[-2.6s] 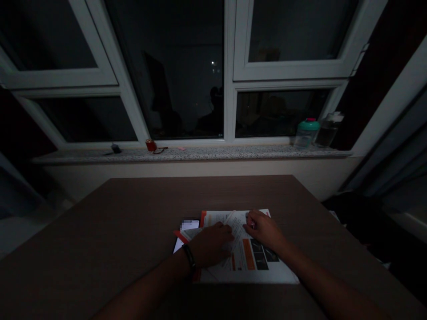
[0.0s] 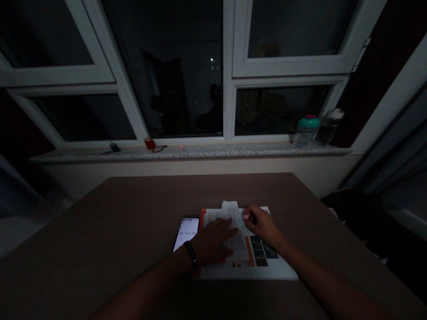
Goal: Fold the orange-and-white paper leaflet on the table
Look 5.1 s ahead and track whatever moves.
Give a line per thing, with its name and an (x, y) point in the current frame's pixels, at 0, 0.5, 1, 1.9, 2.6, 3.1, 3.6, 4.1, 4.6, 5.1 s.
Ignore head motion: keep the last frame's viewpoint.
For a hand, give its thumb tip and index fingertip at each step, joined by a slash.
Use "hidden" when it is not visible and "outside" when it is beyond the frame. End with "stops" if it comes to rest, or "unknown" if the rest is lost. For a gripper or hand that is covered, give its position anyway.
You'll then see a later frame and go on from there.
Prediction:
small pink tape roll: (246, 217) (244, 223) (245, 239) (245, 239) (245, 238) (245, 239) (245, 239) (244, 233) stops
right hand: (248, 220)/(246, 217) (243, 226)/(242, 223) (247, 255)/(242, 237) (247, 259)/(241, 236) (246, 258)/(241, 236) (246, 259)/(241, 237) (247, 254)/(240, 237) (245, 238)/(244, 233) (245, 238)/(252, 234) (245, 241)/(252, 237)

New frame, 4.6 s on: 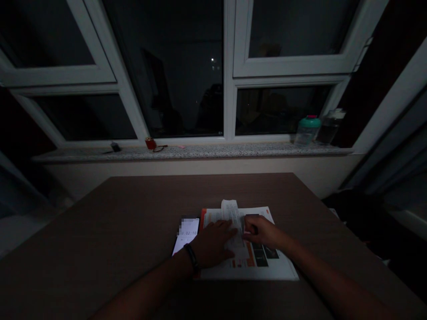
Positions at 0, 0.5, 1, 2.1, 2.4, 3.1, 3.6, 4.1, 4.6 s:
small pink tape roll: (247, 232) (247, 235) (247, 239) (243, 240) (246, 231) stops
left hand: (233, 258)/(239, 232) (233, 257)/(239, 232) (233, 259)/(238, 232) (234, 257)/(236, 235) (233, 258)/(236, 235) (233, 257)/(239, 231) (234, 257)/(238, 229) (233, 254)/(238, 229) (230, 250)/(238, 228)
right hand: (246, 238)/(252, 234) (246, 241)/(252, 237) (250, 251)/(254, 243) (243, 245)/(246, 242) (248, 235)/(249, 232) stops

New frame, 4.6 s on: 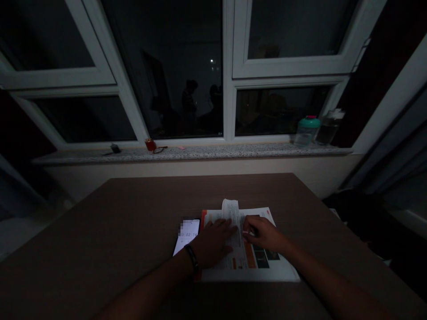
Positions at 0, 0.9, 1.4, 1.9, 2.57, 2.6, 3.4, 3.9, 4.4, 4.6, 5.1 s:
small pink tape roll: (246, 233) (243, 236) (243, 240) (242, 239) (241, 238) (241, 238) (242, 238) (242, 239) (244, 242) (246, 233) (246, 229)
left hand: (231, 251)/(238, 229) (228, 247)/(239, 230) (227, 245)/(238, 228) (228, 244)/(235, 227) (228, 243)/(235, 227) (228, 243)/(235, 226) (233, 252)/(235, 227) stops
right hand: (247, 235)/(248, 233) (243, 239)/(242, 237) (245, 253)/(241, 237) (243, 253)/(239, 236) (242, 252)/(238, 234) (242, 252)/(238, 234) (243, 247)/(238, 234) (245, 245)/(241, 235) (247, 247)/(247, 243) (247, 236)/(251, 234) (247, 232)/(250, 231)

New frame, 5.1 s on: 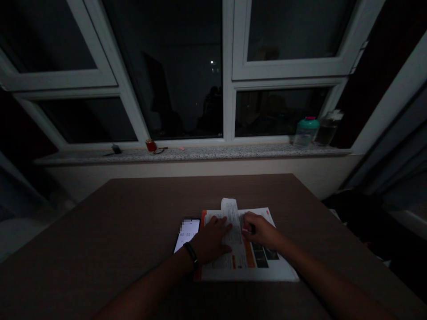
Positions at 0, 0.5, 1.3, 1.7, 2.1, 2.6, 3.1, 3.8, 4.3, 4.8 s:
small pink tape roll: (246, 229) (245, 231) (245, 234) (245, 224) (245, 237) (246, 223) (244, 234) (246, 228) (253, 216) hidden
left hand: (230, 253)/(233, 226) (231, 253)/(233, 227) (227, 261)/(234, 232) (227, 261)/(234, 232) (226, 262)/(234, 234) (227, 260)/(234, 233) (229, 252)/(229, 244) (235, 260)/(235, 237) (233, 257)/(233, 240) (226, 245)/(231, 239)
right hand: (247, 232)/(250, 231) (247, 235)/(249, 233) (246, 240)/(241, 238) (247, 227)/(242, 226) (247, 243)/(240, 242) (248, 227)/(243, 226) (245, 239)/(239, 237) (247, 232)/(242, 231) (255, 217)/(253, 217) (249, 233)/(247, 229)

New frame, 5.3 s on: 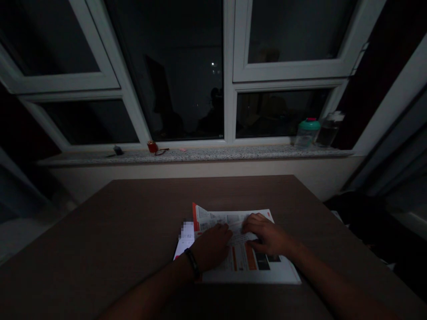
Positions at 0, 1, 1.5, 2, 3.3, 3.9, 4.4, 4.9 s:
small pink tape roll: hidden hidden hidden hidden (257, 219) (246, 225) (244, 230) (242, 235)
left hand: (227, 248)/(231, 242) (232, 244)/(232, 242) (226, 233)/(226, 239) (226, 233)/(226, 238) (233, 246)/(237, 234) (232, 251)/(235, 229) (233, 252)/(235, 230) (232, 265)/(238, 235)
right hand: (252, 244)/(243, 236) (244, 235)/(242, 236) (244, 234)/(244, 232) (245, 228)/(248, 232) (258, 219)/(257, 220) (244, 227)/(246, 225) (243, 232)/(245, 232) (243, 239)/(243, 239)

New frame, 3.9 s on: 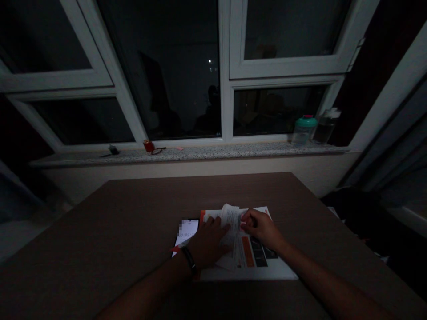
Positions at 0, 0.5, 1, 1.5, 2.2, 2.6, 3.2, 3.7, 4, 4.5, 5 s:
small pink tape roll: (244, 223) (241, 228) (240, 233) hidden hidden hidden hidden hidden hidden hidden hidden
left hand: (230, 249)/(232, 227) (231, 250)/(233, 228) (230, 262)/(236, 233) (231, 261)/(235, 231) (230, 261)/(233, 231) (228, 249)/(231, 224) (226, 256)/(232, 226) (229, 252)/(232, 227) (232, 261)/(236, 234) (234, 259)/(236, 236) (232, 266)/(237, 236)
right hand: (242, 225)/(244, 223) (241, 230)/(242, 230) (241, 237)/(241, 236) (243, 243)/(242, 245) (244, 253)/(244, 254) (242, 240)/(242, 243) (242, 237)/(242, 238) (243, 236)/(242, 239) (245, 246)/(243, 247) (244, 233)/(243, 234) (244, 228)/(244, 230)

